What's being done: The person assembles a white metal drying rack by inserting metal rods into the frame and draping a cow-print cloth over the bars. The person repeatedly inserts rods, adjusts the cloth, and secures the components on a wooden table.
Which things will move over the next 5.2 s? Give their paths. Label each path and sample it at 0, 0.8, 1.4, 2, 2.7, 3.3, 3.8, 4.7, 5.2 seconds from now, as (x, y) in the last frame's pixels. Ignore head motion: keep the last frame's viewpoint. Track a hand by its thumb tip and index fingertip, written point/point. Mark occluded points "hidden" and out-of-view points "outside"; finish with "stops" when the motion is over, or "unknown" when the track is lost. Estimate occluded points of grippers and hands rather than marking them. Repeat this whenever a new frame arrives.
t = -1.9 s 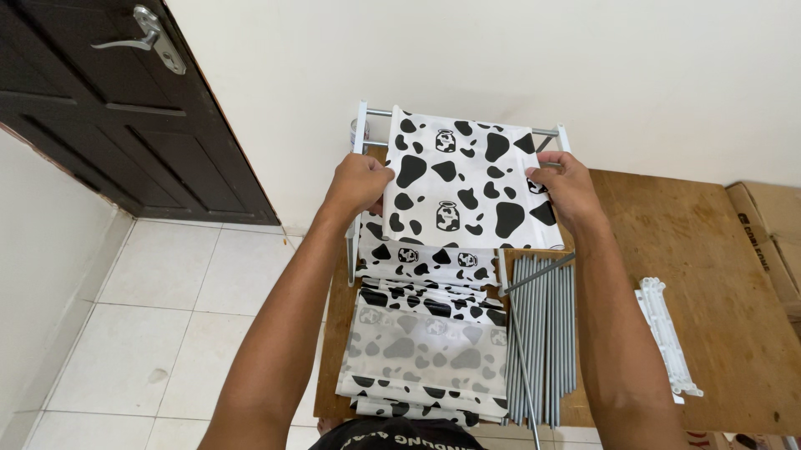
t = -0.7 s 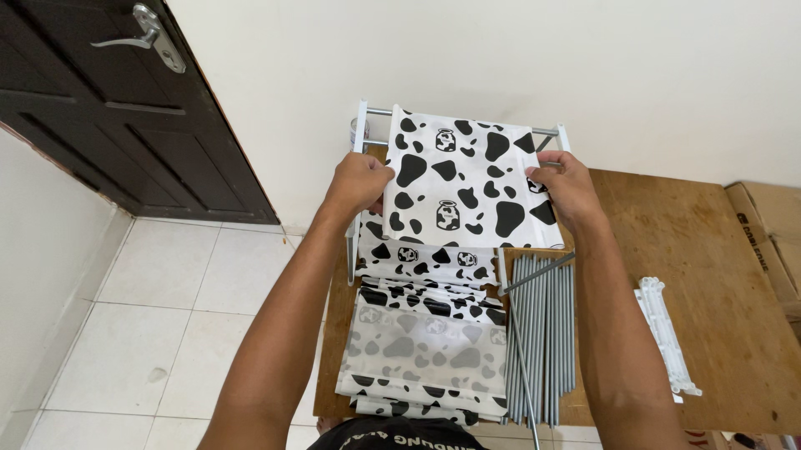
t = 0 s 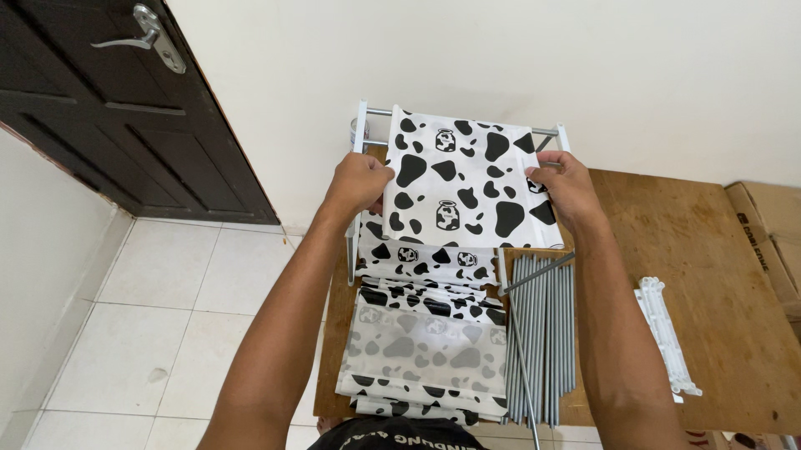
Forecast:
cow-print cloth sheet: (466, 181) (474, 186) (472, 298) (440, 347) (439, 362) stops
cow-print cloth sheet: hidden hidden (465, 167) (465, 167) (465, 167) (465, 167) (467, 182) (470, 179) (467, 187)
gray metal rod: (523, 373) (523, 373) (523, 373) hidden hidden (520, 352) (590, 323) (515, 257) (716, 280)
left hand: (390, 172)/(386, 183) (399, 172)/(393, 185) (408, 319)/(408, 315) (388, 358)/(384, 354) (443, 354)/(440, 349) (429, 266)/(417, 260) (426, 232)/(429, 236) (427, 238)/(434, 241) (423, 234)/(442, 241)
right hand: (529, 171)/(534, 159) (537, 169)/(542, 156) (521, 272)/(512, 265) (494, 318)/(491, 310) (451, 300)/(448, 282) (515, 351)/(526, 352) (589, 318)/(595, 318) (505, 245)/(503, 233) (677, 267)/(679, 255)

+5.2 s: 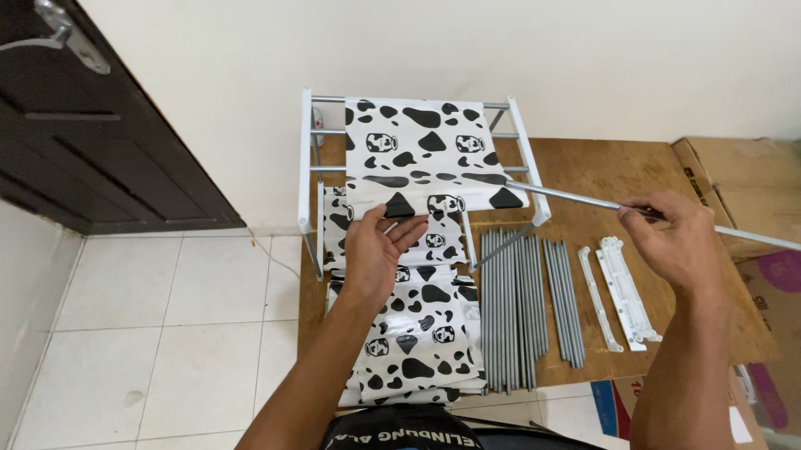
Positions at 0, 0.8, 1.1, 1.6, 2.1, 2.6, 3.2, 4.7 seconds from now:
gray metal rod: (657, 214) (669, 236) (668, 238) (666, 236) (656, 232) (650, 232) (656, 237) (577, 220)
left hand: (380, 207)/(401, 212) (378, 213)/(399, 216) (378, 216)/(399, 217) (403, 208)/(411, 214) (483, 205)/(493, 212) (492, 208)/(499, 214) (494, 208)/(501, 219) (517, 210)/(525, 220)
right hand: (627, 212)/(629, 200) (636, 235)/(633, 228) (638, 238)/(637, 229) (637, 238)/(633, 230) (624, 237)/(621, 228) (615, 239)/(615, 232) (613, 244)/(607, 236) (595, 230)/(588, 218)

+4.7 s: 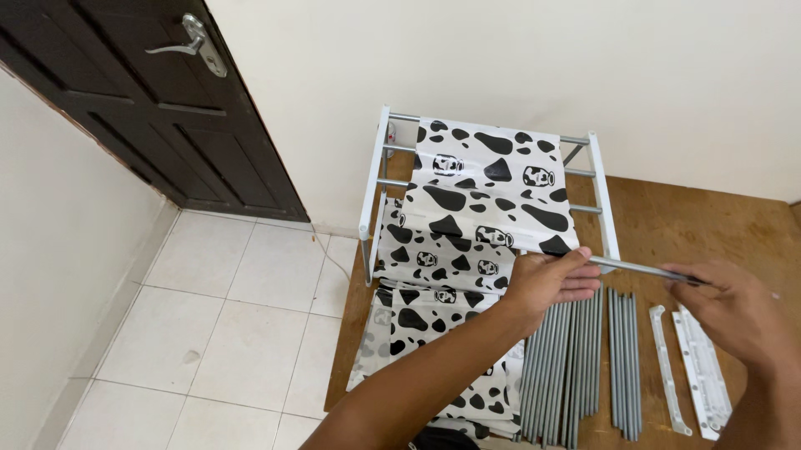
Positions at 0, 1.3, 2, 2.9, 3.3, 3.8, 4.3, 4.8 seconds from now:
gray metal rod: (651, 270) (492, 239) (496, 240) (493, 247) stops
left hand: (583, 250)/(590, 261) (494, 218)/(503, 233) (391, 274)/(391, 280) (362, 215)/(382, 217) (364, 216)/(384, 219) (359, 224)/(365, 205) (376, 232)/(377, 225) (377, 230)/(378, 224)
right hand: (672, 285)/(666, 270) (585, 264)/(589, 250) (586, 263)/(588, 258) (582, 267)/(587, 263) stops

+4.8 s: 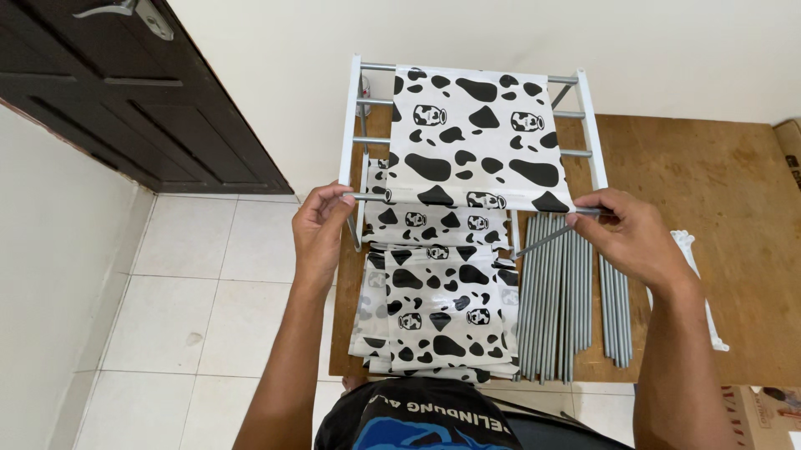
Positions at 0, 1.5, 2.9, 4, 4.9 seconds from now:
left hand: (350, 197)/(351, 190) (348, 197)/(347, 189) (342, 202)/(341, 200) (336, 198)/(347, 208) (337, 181)/(333, 175)
right hand: (571, 218)/(575, 209) (567, 214)/(562, 203) (584, 218)/(585, 208) (578, 210)/(584, 201) (569, 204)/(570, 191)

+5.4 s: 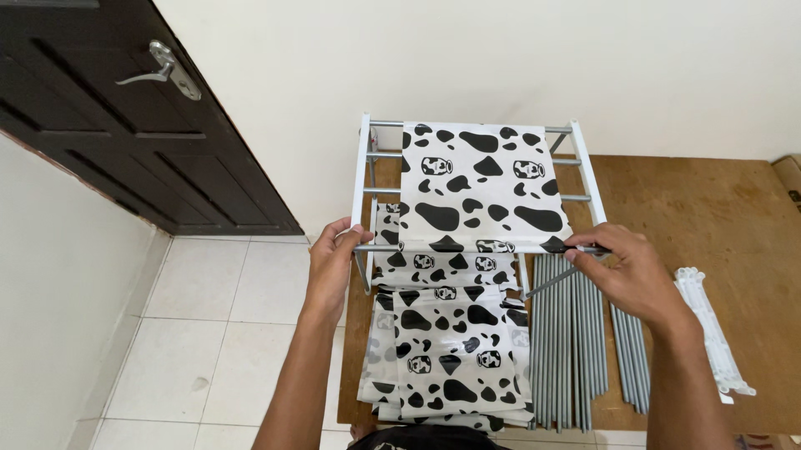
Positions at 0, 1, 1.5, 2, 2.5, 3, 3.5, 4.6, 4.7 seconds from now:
left hand: (358, 227)/(359, 221) (362, 238)/(352, 225) (366, 243)/(351, 226) (378, 251)/(380, 240) stops
right hand: (569, 253)/(566, 248) (567, 260)/(571, 250) (570, 262)/(574, 247) (572, 262)/(577, 247) (611, 265)/(597, 271) (589, 247)/(577, 250) stops

